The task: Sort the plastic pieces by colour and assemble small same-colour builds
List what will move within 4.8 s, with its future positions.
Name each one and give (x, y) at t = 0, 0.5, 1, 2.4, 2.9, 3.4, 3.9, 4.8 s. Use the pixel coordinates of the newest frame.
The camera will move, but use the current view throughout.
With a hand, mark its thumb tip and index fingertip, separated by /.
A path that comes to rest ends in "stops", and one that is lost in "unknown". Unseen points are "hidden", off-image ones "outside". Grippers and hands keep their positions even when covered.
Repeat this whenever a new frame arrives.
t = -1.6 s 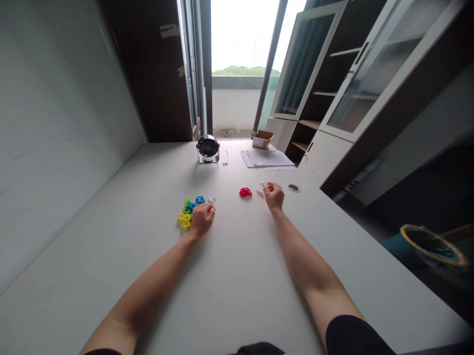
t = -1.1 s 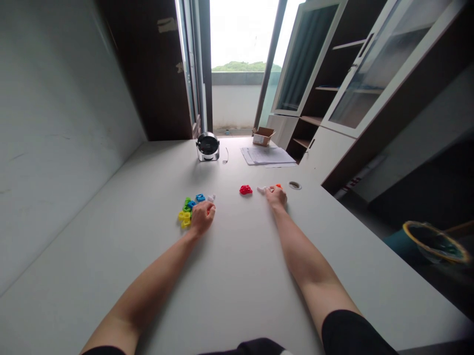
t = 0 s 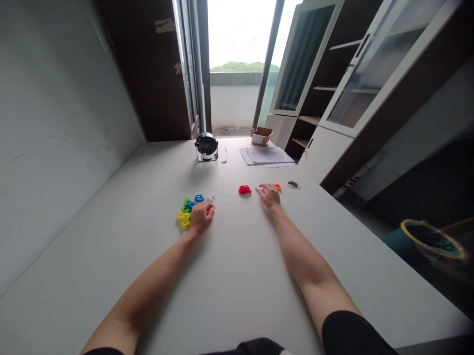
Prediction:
white plastic block: (210, 198) (210, 198) (210, 198) (210, 198) (210, 198) (210, 198) (212, 199) (217, 206)
left hand: (213, 208)/(214, 211) (213, 208)/(215, 211) (213, 208)/(215, 211) (213, 208)/(215, 211) (207, 208)/(209, 203) (213, 211)/(214, 207) (216, 210)/(217, 200) (213, 211)/(214, 208)
right hand: (259, 189)/(259, 187) (258, 189)/(259, 188) (262, 190)/(261, 189) (263, 188)/(263, 189) (264, 188)/(263, 189) (261, 188)/(259, 188) (256, 189)/(253, 190) (247, 191)/(245, 193)

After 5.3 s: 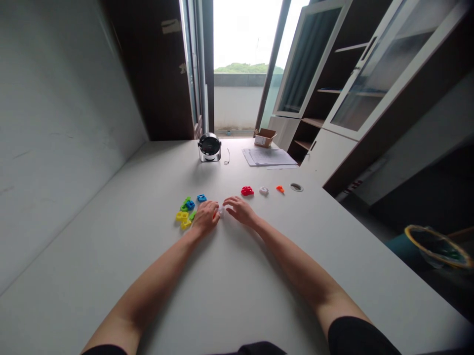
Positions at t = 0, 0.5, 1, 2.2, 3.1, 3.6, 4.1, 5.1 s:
left hand: (218, 213)/(221, 209) (219, 216)/(225, 209) (221, 218)/(229, 215) (221, 220)/(227, 215) (220, 215)/(225, 208) (217, 211)/(219, 206) (218, 212)/(221, 203) (219, 212)/(221, 210)
right hand: (228, 210)/(222, 207) (230, 208)/(227, 206) (231, 205)/(230, 206) (234, 206)/(233, 206) (235, 208)/(230, 206) (221, 209)/(221, 207) stops

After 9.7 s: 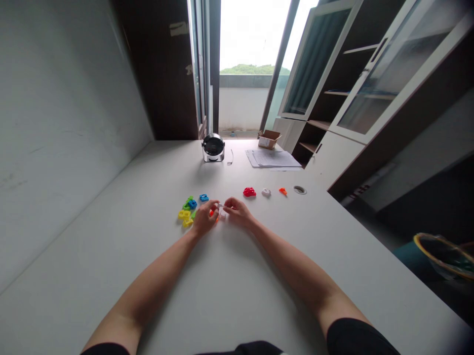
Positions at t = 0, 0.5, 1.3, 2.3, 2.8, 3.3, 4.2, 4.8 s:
white plastic block: (221, 206) (221, 208) (241, 188) (259, 191) (261, 192) stops
right hand: (224, 208)/(226, 207) (224, 209)/(226, 208) (246, 191)/(245, 190) (263, 192)/(263, 192) (263, 192)/(264, 193) (264, 193)/(268, 188) (266, 193)/(267, 191) (267, 193)/(270, 189)

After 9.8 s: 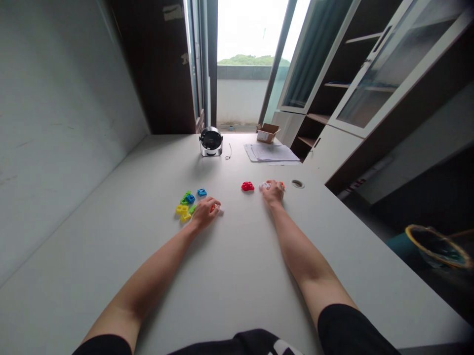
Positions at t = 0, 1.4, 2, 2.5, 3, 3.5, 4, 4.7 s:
small white plastic piece: (221, 212) (221, 212) (223, 207) (222, 208) (227, 203) (222, 203) stops
right hand: (264, 187)/(267, 183) (263, 184)/(259, 182) (228, 206)/(225, 206) (225, 209)/(224, 209) (228, 203)/(232, 203) (224, 205)/(225, 202) (223, 206)/(221, 202) (223, 203)/(224, 206)

